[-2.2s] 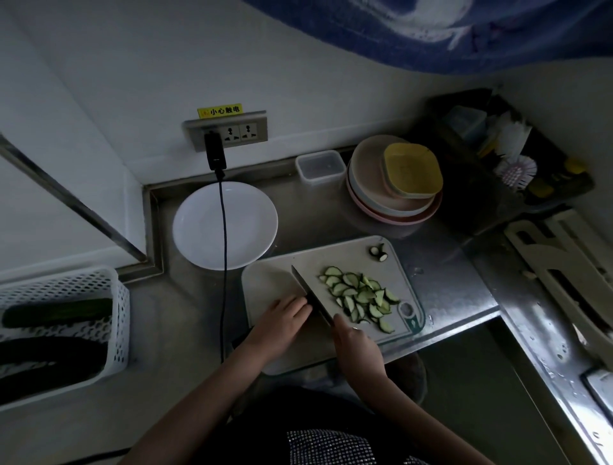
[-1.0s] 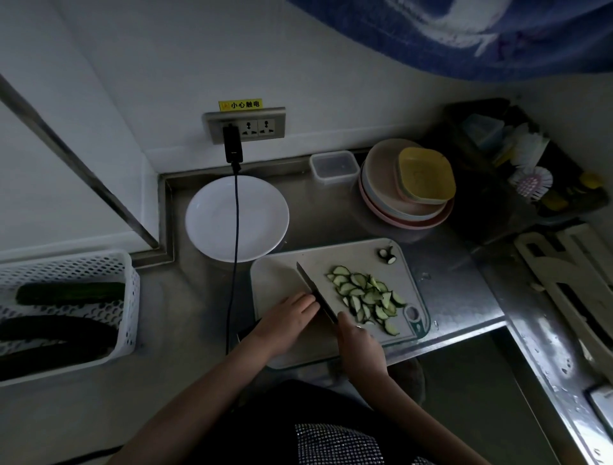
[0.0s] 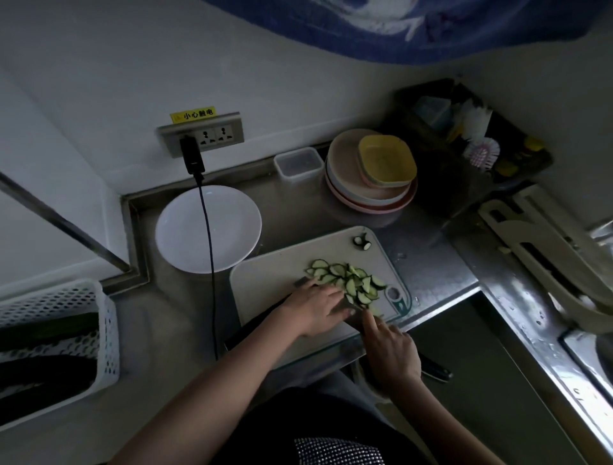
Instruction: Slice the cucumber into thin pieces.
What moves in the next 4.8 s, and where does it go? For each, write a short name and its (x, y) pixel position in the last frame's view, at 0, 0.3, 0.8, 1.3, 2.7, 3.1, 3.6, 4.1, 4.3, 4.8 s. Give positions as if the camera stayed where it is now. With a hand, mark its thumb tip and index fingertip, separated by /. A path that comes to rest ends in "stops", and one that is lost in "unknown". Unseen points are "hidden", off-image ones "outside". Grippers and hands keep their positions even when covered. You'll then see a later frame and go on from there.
kitchen knife with black handle: (352, 320) (341, 308) (340, 309) (351, 310) (313, 302) (312, 305) (306, 302) (309, 303) (316, 299) (309, 304)
halved dark green cucumber: (259, 321) (273, 313) (248, 330) hidden (273, 315) (269, 319) (268, 320) stops
left hand: (351, 308)/(344, 285) (289, 291)/(292, 281) (321, 305)/(315, 293) (318, 284)/(318, 267) (292, 316)/(300, 296) (290, 317)/(299, 299) (291, 317)/(299, 298) (288, 317)/(297, 301) stops
right hand: (368, 351)/(367, 312) (357, 329)/(361, 321) (358, 350)/(355, 326) (368, 345)/(369, 331) (327, 323)/(333, 319) (333, 330)/(330, 321) (320, 322)/(326, 320) (328, 329)/(330, 324) (329, 312)/(335, 320) (322, 319)/(329, 324)

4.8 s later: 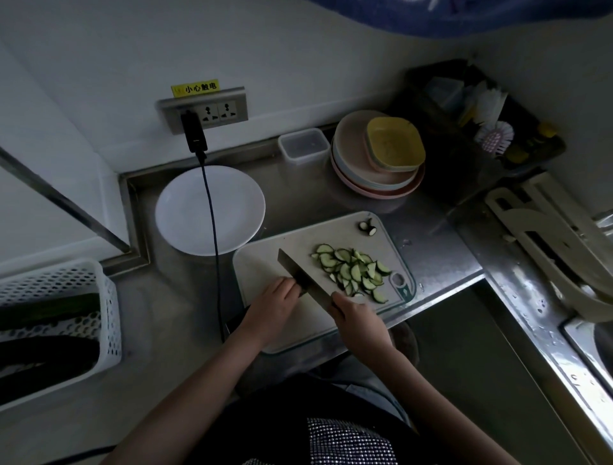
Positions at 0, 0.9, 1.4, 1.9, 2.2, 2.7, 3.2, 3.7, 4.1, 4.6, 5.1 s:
kitchen knife with black handle: (314, 289) (314, 288) (308, 293) (306, 296) (308, 296) (331, 292) (345, 297) (325, 287) (303, 295) stops
left hand: (292, 297)/(298, 285) (290, 300)/(297, 286) (288, 301)/(293, 289) (288, 302)/(292, 288) (288, 301)/(294, 288) (315, 308)/(314, 275) (350, 293)/(339, 267) (282, 294)/(279, 290) (287, 308)/(295, 289) stops
right hand: (328, 304)/(334, 309) (327, 306)/(334, 314) (321, 313)/(328, 312) (321, 317)/(325, 310) (335, 323)/(328, 310) (357, 325)/(349, 304) (369, 312)/(357, 289) (340, 312)/(347, 313) (323, 320)/(322, 310) (323, 322)/(323, 312) (334, 326)/(327, 313)

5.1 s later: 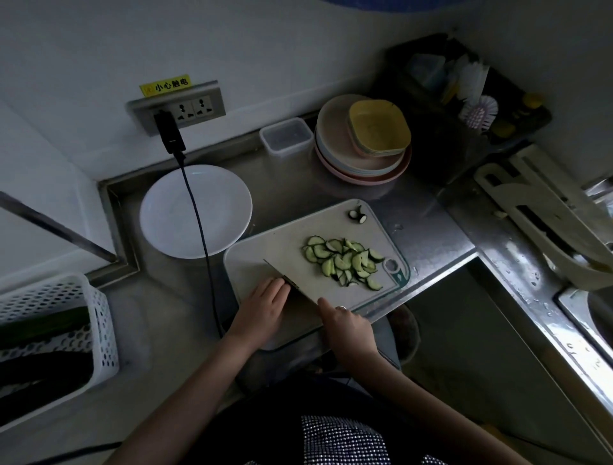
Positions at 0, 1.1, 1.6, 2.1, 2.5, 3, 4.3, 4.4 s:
kitchen knife with black handle: (299, 290) (300, 292) (297, 290) (297, 293) (300, 295) (320, 275) (351, 284) (349, 289)
left hand: (279, 304)/(286, 284) (277, 303)/(282, 290) (278, 303)/(285, 285) (274, 303)/(283, 289) (276, 302)/(283, 289) (281, 299)/(285, 287) (335, 286)/(326, 276) (340, 283)/(331, 271)
right hand: (330, 317)/(322, 305) (325, 320)/(322, 310) (316, 314)/(318, 307) (314, 315)/(320, 312) (330, 320)/(321, 308) (339, 304)/(339, 295) (380, 309)/(371, 283) (375, 312)/(368, 285)

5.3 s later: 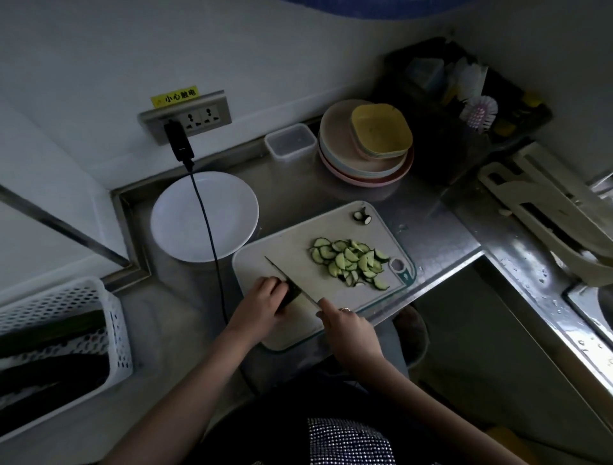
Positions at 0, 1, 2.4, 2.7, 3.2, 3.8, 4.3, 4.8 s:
kitchen knife with black handle: (301, 290) (309, 280) (304, 283) (300, 291) (312, 284) (299, 292) (316, 279) (300, 293)
left hand: (281, 322)/(284, 291) (287, 304)/(292, 295) (287, 303)/(289, 298) (283, 308)/(287, 296) (285, 305)/(289, 297) (281, 307)/(287, 299) stops
right hand: (317, 312)/(323, 308) (322, 306)/(327, 308) (318, 306)/(325, 306) (315, 314)/(322, 312) (331, 310)/(332, 305) (314, 317)/(322, 316) (327, 307)/(331, 306) (313, 316)/(322, 317)

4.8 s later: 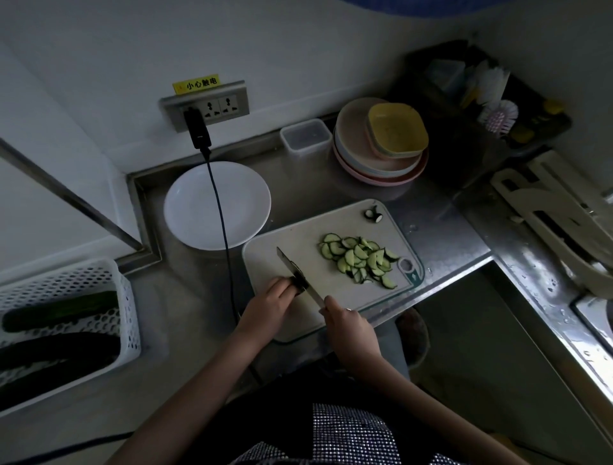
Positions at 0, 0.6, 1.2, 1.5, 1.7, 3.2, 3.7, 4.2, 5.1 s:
kitchen knife with black handle: (308, 287) (303, 290) (306, 290) (339, 278) (348, 278) (382, 274) (392, 273) (384, 288) (313, 270)
halved dark green cucumber: (275, 300) (273, 301) (272, 300) hidden hidden (268, 302) (268, 302) (268, 302) (287, 290)
pile of cucumber slices: (359, 258) (359, 258) (359, 258) (359, 258) (359, 258) (374, 251) (374, 254) (366, 258) (362, 257)
left hand: (288, 299)/(297, 287) (285, 301)/(292, 290) (286, 307)/(296, 285) (306, 293)/(306, 264) (319, 297)/(322, 259) (365, 256)/(355, 249) (359, 248)/(350, 240) (307, 250)/(308, 236) (287, 313)/(279, 282)
right hand: (320, 310)/(329, 311) (319, 313)/(326, 311) (332, 315)/(328, 307) (364, 302)/(358, 285) (374, 322)/(373, 297) (411, 283)/(396, 267) (413, 294)/(407, 274) (400, 297)/(396, 290) (333, 288)/(335, 287)

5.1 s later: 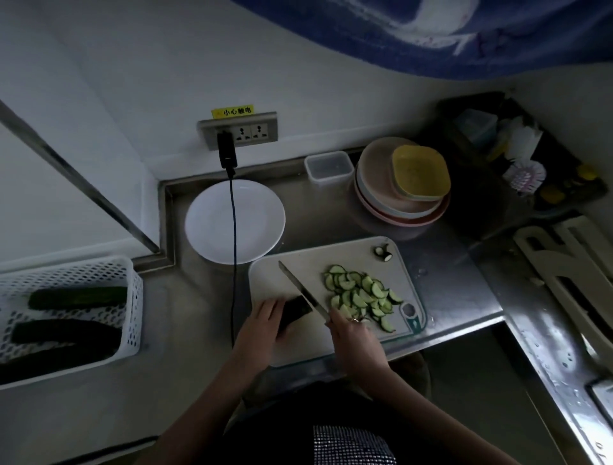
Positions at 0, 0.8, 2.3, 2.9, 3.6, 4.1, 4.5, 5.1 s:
kitchen knife with black handle: (312, 300) (318, 293) (309, 306) (301, 296) (305, 307) (308, 298) (300, 307) (306, 311)
halved dark green cucumber: (285, 314) (278, 318) (277, 319) (275, 320) (274, 323) stops
left hand: (282, 337)/(279, 305) (283, 333)/(302, 310) (286, 344)/(303, 309) (290, 332)/(302, 313) (285, 331)/(300, 318) (290, 322)/(301, 315) (284, 330)/(299, 313) (284, 325)/(294, 319)
right hand: (328, 322)/(331, 321) (328, 317)/(332, 324) (330, 337)/(325, 325) (312, 317)/(319, 321) (316, 328)/(321, 329) (316, 315)/(322, 325) (310, 324)/(320, 328) (316, 331)/(321, 333)

